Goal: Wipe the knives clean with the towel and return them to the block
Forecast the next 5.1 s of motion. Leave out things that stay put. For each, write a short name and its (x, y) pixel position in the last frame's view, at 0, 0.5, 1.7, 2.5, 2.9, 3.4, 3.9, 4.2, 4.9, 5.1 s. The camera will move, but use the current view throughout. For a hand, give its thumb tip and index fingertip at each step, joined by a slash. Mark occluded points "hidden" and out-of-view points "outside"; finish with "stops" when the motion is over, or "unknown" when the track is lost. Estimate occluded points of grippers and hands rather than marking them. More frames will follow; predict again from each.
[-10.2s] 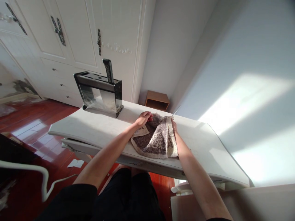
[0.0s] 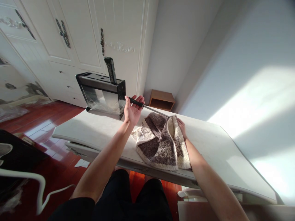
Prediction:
brown and cream patterned towel: (161, 142) (161, 143) (161, 145) (157, 136) (158, 136) (157, 136) (157, 136) stops
black-handled sharpening steel: (147, 107) (140, 112) (78, 31) (72, 11) (80, 21) (82, 25) (86, 31) (91, 42) (99, 64) (99, 67)
left hand: (126, 96)/(136, 97) (122, 98)/(127, 101) outside outside outside outside outside (100, 3)/(87, 2) (108, 47)/(99, 49) (109, 54)/(102, 56)
right hand: (174, 117)/(172, 119) (168, 119)/(168, 118) (168, 120)/(168, 121) (169, 121)/(167, 122) (168, 121)/(167, 122) stops

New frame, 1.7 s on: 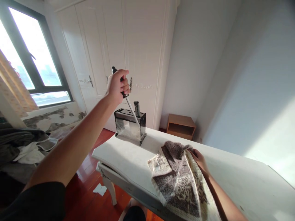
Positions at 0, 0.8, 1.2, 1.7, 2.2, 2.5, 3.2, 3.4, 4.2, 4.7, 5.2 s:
brown and cream patterned towel: (182, 180) (177, 168) (177, 167) (177, 168) (177, 168) (177, 169) (178, 170) (178, 171) (179, 172) (179, 174) (180, 177)
black-handled sharpening steel: (127, 98) (123, 86) (125, 88) (126, 89) (127, 91) (128, 95) (130, 105) (130, 106) (130, 107) stops
left hand: (128, 68)/(121, 76) (130, 64)/(123, 66) (132, 67)/(126, 69) (132, 69)/(126, 70) (134, 72)/(128, 73) (136, 77)/(130, 78) (137, 95)/(132, 97) (137, 98)/(133, 100) (135, 102)/(133, 103) (134, 102)/(132, 102) (130, 88)/(126, 84)

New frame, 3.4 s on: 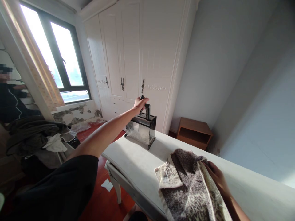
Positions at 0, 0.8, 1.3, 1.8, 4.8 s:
brown and cream patterned towel: (190, 185) (191, 187) (191, 190) (192, 193) (197, 191)
left hand: (149, 100)/(144, 102) (147, 103)/(144, 105) (145, 103)/(143, 104) (142, 90)/(138, 86) (178, 151)/(176, 150)

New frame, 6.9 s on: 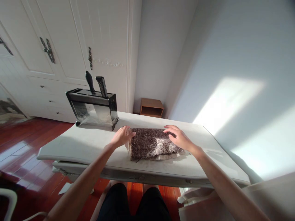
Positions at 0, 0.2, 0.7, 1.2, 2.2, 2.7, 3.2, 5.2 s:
brown and cream patterned towel: (155, 144) (156, 146) (157, 149) (171, 143) (194, 144) (220, 150) (217, 149) (217, 149)
black and clear knife block: (94, 109) (94, 109) (94, 109) (94, 109) (94, 109) (94, 109) (94, 109) (100, 111)
left hand: (134, 133)/(131, 129) (137, 135)/(134, 128) (131, 128)/(130, 127) (133, 132)/(133, 135) (135, 136)/(136, 137) (135, 138)/(137, 139) (130, 134)/(132, 135) unknown
right hand: (171, 136)/(164, 133) (154, 136)/(147, 127) (142, 136)/(137, 137) (184, 132)/(179, 131) (185, 140)/(181, 132) (210, 147)/(203, 140) (172, 146)/(166, 142) (118, 107)/(119, 101)

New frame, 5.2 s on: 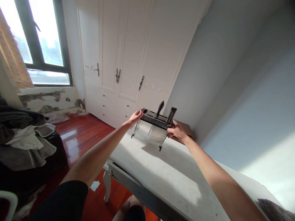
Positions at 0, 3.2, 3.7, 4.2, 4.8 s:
black and clear knife block: (152, 130) (251, 169) stops
right hand: (168, 131)/(169, 126) (233, 173)/(236, 183) (195, 170)/(199, 178) (195, 173)/(198, 179) (198, 176)/(199, 182)

